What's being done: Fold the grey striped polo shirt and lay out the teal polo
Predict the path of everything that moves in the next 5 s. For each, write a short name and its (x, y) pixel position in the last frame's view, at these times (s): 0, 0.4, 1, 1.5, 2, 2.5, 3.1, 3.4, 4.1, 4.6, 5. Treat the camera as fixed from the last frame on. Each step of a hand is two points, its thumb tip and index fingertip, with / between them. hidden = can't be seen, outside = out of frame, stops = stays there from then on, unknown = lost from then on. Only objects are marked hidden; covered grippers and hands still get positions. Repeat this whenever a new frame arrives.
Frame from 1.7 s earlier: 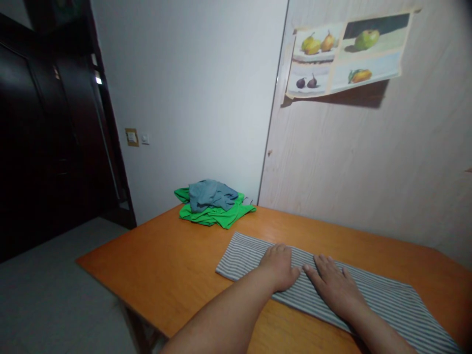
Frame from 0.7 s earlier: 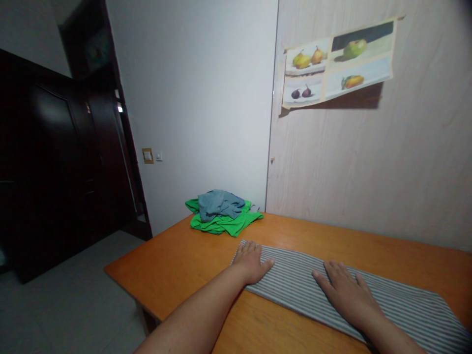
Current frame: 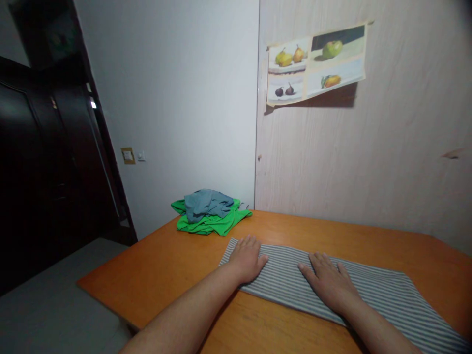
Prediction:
grey striped polo shirt: (313, 283) (313, 283) (313, 283) (313, 283) (313, 286) (312, 286) (312, 283) (318, 284) (331, 286) stops
left hand: (268, 258)/(260, 246) (283, 265)/(275, 250) (292, 269)/(282, 252) (256, 268)/(249, 252) (229, 252)/(224, 255) (234, 263)/(230, 258) (240, 247)/(240, 248) (261, 245)/(261, 242) (292, 265)/(296, 259) (286, 260)/(288, 255) (292, 256)/(289, 256)

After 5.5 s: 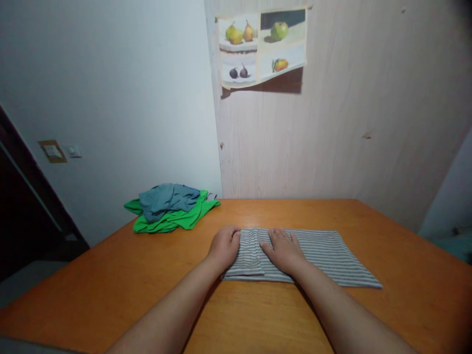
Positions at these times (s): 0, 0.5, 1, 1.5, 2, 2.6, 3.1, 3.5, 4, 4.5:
grey striped polo shirt: (291, 256) (292, 257) (287, 255) (286, 255) (285, 256) (281, 253) (281, 253) (281, 253) (281, 253) (287, 254)
left hand: (240, 234)/(243, 235) (255, 254)/(256, 246) (236, 234)/(240, 234) (239, 242)/(243, 242) (254, 255)/(254, 252) (266, 278)/(264, 247) stops
right hand: (262, 243)/(271, 232) (262, 244)/(271, 233) (263, 269)/(262, 267) (272, 277)/(267, 279) (264, 252)/(265, 258) (260, 247)/(258, 239) (255, 248)/(255, 239) (261, 244)/(265, 233) (271, 243)/(279, 233) (340, 232)/(343, 246)

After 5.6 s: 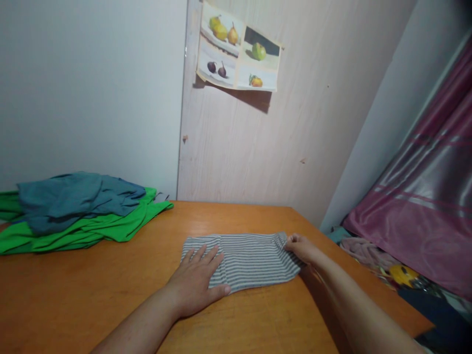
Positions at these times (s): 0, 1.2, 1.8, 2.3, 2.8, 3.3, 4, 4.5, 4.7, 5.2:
grey striped polo shirt: (245, 261) (227, 264) (227, 265) (227, 265) (226, 265) (228, 264) (226, 265) stops
right hand: (283, 249)/(287, 248) (251, 253)/(239, 237) (248, 254)/(239, 241) (247, 238)/(246, 246) (241, 243)/(238, 245) (241, 242)/(244, 249) (246, 237)/(246, 245) (242, 242)/(246, 251) (244, 240)/(244, 250) (237, 242)/(242, 249)

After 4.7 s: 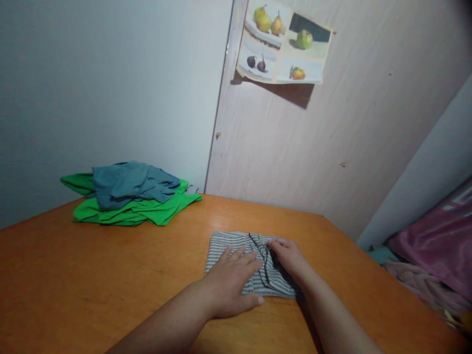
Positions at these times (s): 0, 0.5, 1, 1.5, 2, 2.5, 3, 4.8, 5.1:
grey striped polo shirt: (250, 263) (248, 263) (247, 262) (248, 263) (248, 263) (248, 263) (247, 263) (234, 263) (234, 264)
left hand: (262, 305)/(264, 266) (277, 336)/(278, 296) (279, 345)/(278, 294) (281, 341)/(282, 307) (280, 328)/(274, 313) (264, 272)/(268, 279) (234, 234)/(237, 241) (217, 219)/(224, 232) unknown
right hand: (270, 242)/(269, 252) (263, 242)/(267, 251) (269, 238)/(266, 248) (253, 252)/(254, 239) (250, 250)/(250, 238) (258, 249)/(260, 239) (255, 249)/(254, 240) (216, 248)/(217, 246) (220, 242)/(223, 251)

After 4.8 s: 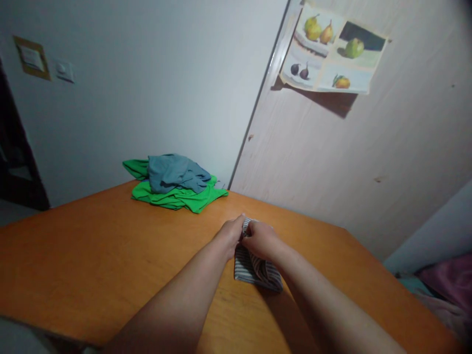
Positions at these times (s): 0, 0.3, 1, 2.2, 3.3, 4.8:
grey striped polo shirt: (256, 258) (257, 258) (256, 255) (261, 263) stops
right hand: (245, 240)/(245, 239) (250, 235)/(251, 243) (281, 285)/(271, 267) (294, 282)/(293, 262) (303, 270)/(295, 265) (281, 284)/(275, 262)

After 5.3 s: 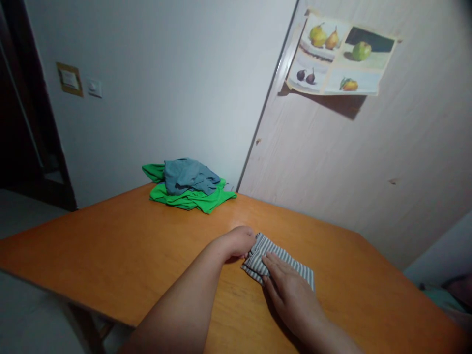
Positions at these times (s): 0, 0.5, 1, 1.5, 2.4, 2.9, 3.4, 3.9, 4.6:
left hand: (255, 245)/(253, 248) (255, 236)/(254, 241) (275, 254)/(273, 240) (277, 259)/(279, 247) (278, 266)/(278, 250) unknown
right hand: (267, 278)/(261, 258) (263, 282)/(260, 261) (321, 247)/(312, 244) (279, 259)/(281, 249) (312, 254)/(306, 250) (297, 260)/(291, 254) (309, 274)/(304, 276) (307, 268)/(299, 269) (310, 268)/(306, 271)

